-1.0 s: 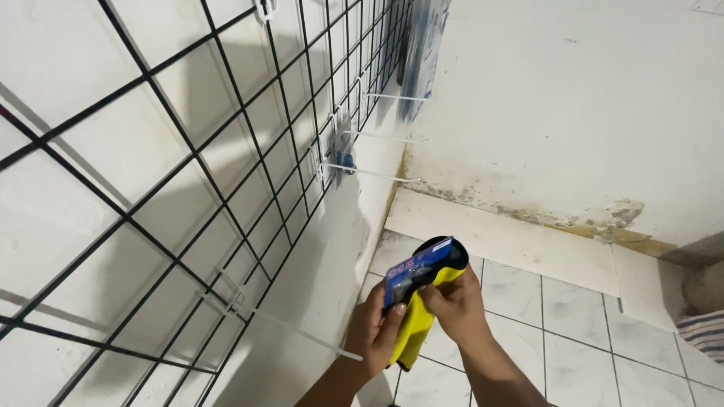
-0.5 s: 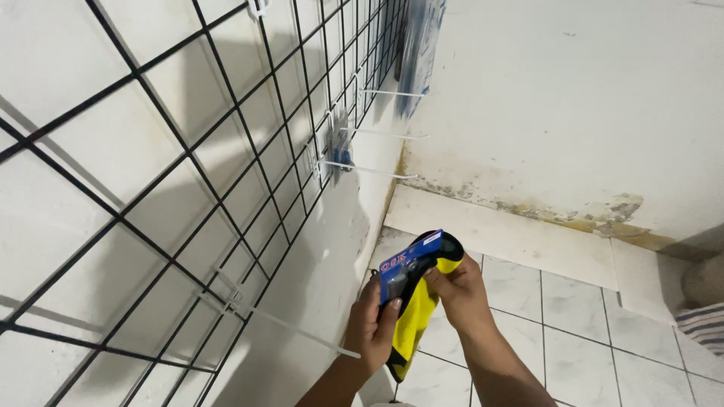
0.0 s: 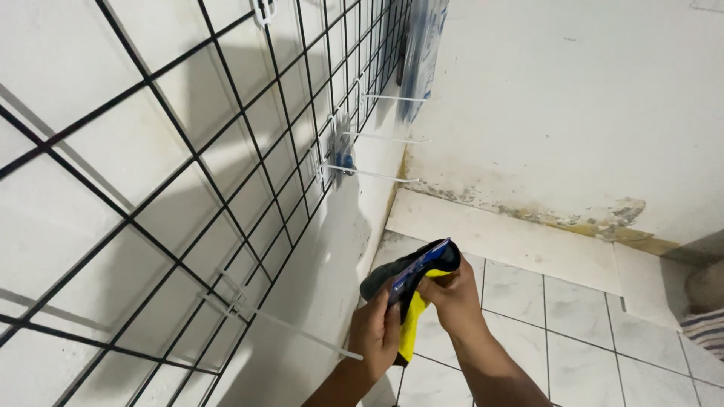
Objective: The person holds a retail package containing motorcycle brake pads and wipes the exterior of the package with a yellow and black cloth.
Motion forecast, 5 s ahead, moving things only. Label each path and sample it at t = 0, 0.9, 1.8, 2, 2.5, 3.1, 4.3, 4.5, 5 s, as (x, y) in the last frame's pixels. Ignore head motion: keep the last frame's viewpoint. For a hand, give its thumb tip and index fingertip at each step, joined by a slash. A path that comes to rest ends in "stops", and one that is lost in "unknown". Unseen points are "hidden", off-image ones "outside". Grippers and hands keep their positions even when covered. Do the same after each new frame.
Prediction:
blue brake pad package: (414, 271) (387, 250) (398, 251) (395, 252) (408, 262) (400, 253) (423, 263) (426, 262) (415, 253)
yellow and black cloth: (414, 298) (417, 292) (423, 299) (421, 305) (433, 303) (451, 275) (419, 285) (423, 281) (412, 289)
left hand: (394, 307)/(397, 279) (382, 282)/(377, 254) (380, 279)/(386, 255) (375, 278)/(367, 246) (394, 294)/(378, 244) (392, 289)/(375, 242) (406, 320)/(399, 277) (415, 320)/(407, 275) (407, 307)/(396, 255)
right hand: (415, 283)/(424, 265) (407, 293)/(413, 266) (416, 286)/(424, 266) (423, 284)/(425, 275) (442, 264)/(438, 262) (462, 288)/(448, 254) (404, 311)/(401, 269) (406, 299)/(405, 258) (399, 315)/(393, 276)

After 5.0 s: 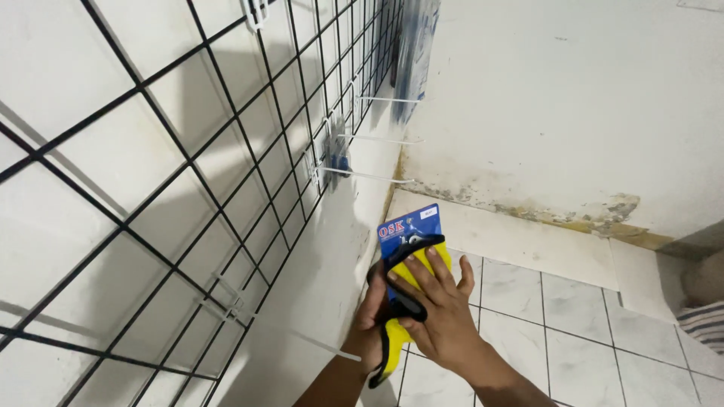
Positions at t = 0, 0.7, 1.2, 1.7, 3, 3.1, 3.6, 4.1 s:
blue brake pad package: (413, 253) (389, 239) (383, 246) (409, 261) (408, 269) (409, 271) (404, 265) (411, 270)
yellow and black cloth: (411, 289) (401, 295) (411, 309) (416, 288) (419, 308) (423, 308) (429, 319) (422, 312)
left hand: (406, 308)/(394, 256) (365, 292)/(363, 240) (384, 297)/(362, 245) (397, 316)/(385, 265) (394, 309)/(386, 263) (398, 312)/(387, 266) (399, 299)/(381, 258) (397, 304)/(388, 263)
right hand: (398, 315)/(391, 276) (389, 337)/(380, 303) (412, 327)/(404, 300) (400, 319)/(402, 274) (423, 270)/(422, 257) (438, 263)/(428, 272) (433, 277)/(424, 271) (412, 288)/(426, 266)

